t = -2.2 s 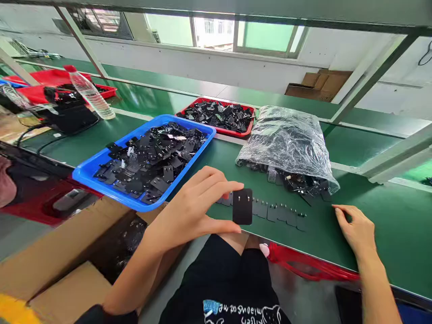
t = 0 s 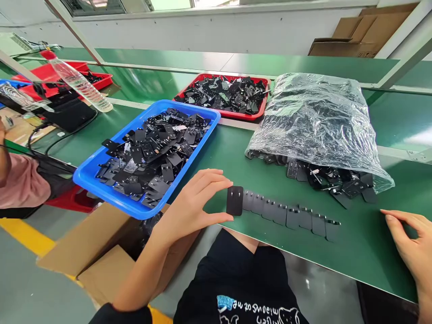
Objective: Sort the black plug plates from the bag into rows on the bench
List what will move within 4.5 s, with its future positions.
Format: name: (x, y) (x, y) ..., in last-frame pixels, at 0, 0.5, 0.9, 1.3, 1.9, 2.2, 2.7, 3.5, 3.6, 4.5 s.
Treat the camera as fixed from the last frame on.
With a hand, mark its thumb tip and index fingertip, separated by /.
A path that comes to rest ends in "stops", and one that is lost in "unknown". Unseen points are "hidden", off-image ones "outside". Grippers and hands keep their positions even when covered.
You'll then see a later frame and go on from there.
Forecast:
black plug plate: (235, 201) (235, 206) (236, 209) (234, 53) hidden hidden hidden hidden hidden hidden
black plug plate: (248, 202) (248, 202) (248, 202) (248, 202) (248, 202) (236, 200) (236, 197) hidden hidden hidden
black plug plate: (257, 205) (257, 205) (257, 205) (257, 205) (257, 205) (257, 205) (257, 205) (257, 205) (257, 205) (266, 196)
left hand: (234, 216)/(233, 188) (232, 227)/(232, 192) (233, 237)/(234, 202) (242, 106)/(228, 68) (233, 210)/(238, 190) (232, 210)/(233, 187) (234, 214)/(235, 181) (244, 212)/(248, 189) (245, 207)/(248, 188) (263, 219)/(266, 178)

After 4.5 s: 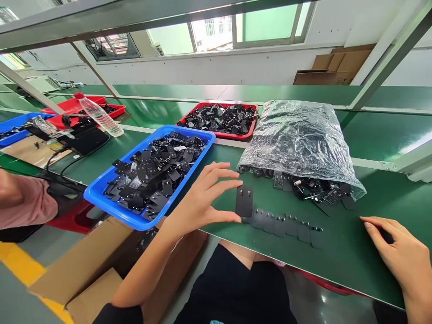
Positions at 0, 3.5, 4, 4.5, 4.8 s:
black plug plate: hidden (252, 178) (302, 138) (305, 125) (305, 127)
left hand: (243, 221)/(243, 187) (255, 197)/(253, 165) (305, 170)/(308, 112) (297, 149)/(304, 105) (294, 146)/(303, 104)

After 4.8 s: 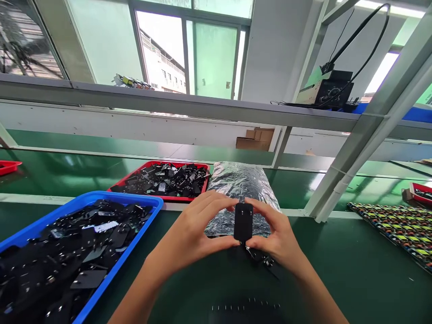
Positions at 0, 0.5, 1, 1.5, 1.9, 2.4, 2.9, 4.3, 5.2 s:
black plug plate: (243, 222) (244, 224) (218, 248) hidden hidden hidden hidden hidden hidden
black plug plate: hidden hidden hidden hidden outside (214, 245) (226, 212) (224, 209) (223, 208)
black plug plate: hidden hidden hidden hidden hidden (237, 246) (248, 211) (240, 212) (242, 210)
left hand: (239, 240)/(238, 207) (242, 246)/(238, 209) outside/(220, 305) outside/(214, 322) outside/(216, 318) (209, 264)/(213, 227) (223, 225)/(226, 201) (220, 219)/(224, 196) (217, 221)/(224, 196)
right hand: (249, 246)/(242, 203) (249, 251)/(243, 203) (210, 255)/(207, 233) (210, 259)/(205, 246) outside/(235, 297) (242, 264)/(236, 229) (249, 226)/(249, 201) (242, 230)/(242, 200) (243, 227)/(243, 197)

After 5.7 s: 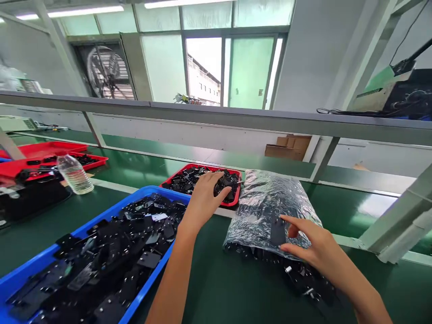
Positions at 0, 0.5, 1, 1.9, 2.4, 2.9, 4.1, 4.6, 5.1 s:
black plug plate: hidden hidden outside (280, 287) (271, 225) (274, 220) (280, 224) (282, 230) (267, 283)
black plug plate: hidden hidden hidden (302, 305) (311, 238) (304, 229) (310, 232) (313, 236) (303, 286)
left hand: (229, 189)/(225, 174) (275, 283)/(277, 241) (279, 298)/(271, 272) (279, 301)/(281, 274) (269, 243)/(275, 207) (270, 235)/(274, 205) (274, 236)/(284, 207) (278, 243)/(287, 210) (261, 296)/(268, 263)

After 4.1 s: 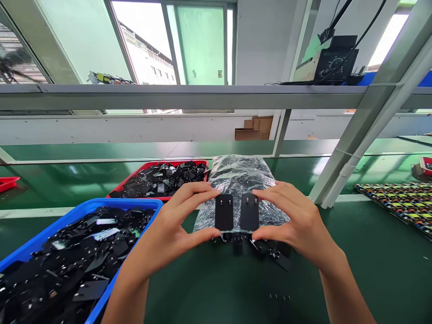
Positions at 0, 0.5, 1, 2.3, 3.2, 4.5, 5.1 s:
black plug plate: (224, 212) (225, 218) (226, 270) (210, 322) hidden hidden hidden
black plug plate: (249, 212) (250, 217) (251, 265) outside hidden hidden hidden
black plug plate: hidden hidden hidden hidden (268, 320) (268, 320) (208, 226)
black plug plate: hidden hidden hidden hidden hidden (299, 305) (249, 219)
left hand: (217, 227)/(221, 195) (219, 234)/(223, 197) (218, 287)/(222, 252) outside/(204, 308) outside/(244, 293) outside/(270, 296) (212, 236)/(208, 202)
right hand: (250, 233)/(256, 197) (252, 238)/(255, 199) (254, 293)/(251, 247) outside/(241, 301) outside/(294, 284) outside/(286, 292) (257, 240)/(255, 200)

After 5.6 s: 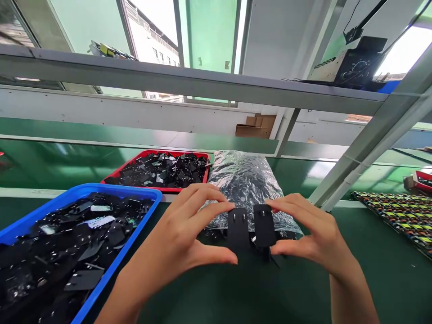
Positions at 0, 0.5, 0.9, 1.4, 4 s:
black plug plate: (238, 230) (242, 226) (245, 226) (240, 225) hidden
left hand: (237, 259)/(232, 210) (237, 245)/(236, 208) (242, 251)/(239, 208) (236, 247)/(234, 207) (225, 237)/(227, 219)
right hand: (270, 248)/(267, 204) (271, 241)/(273, 202) (271, 242)/(273, 201) (269, 249)/(271, 208) (235, 260)/(230, 255)

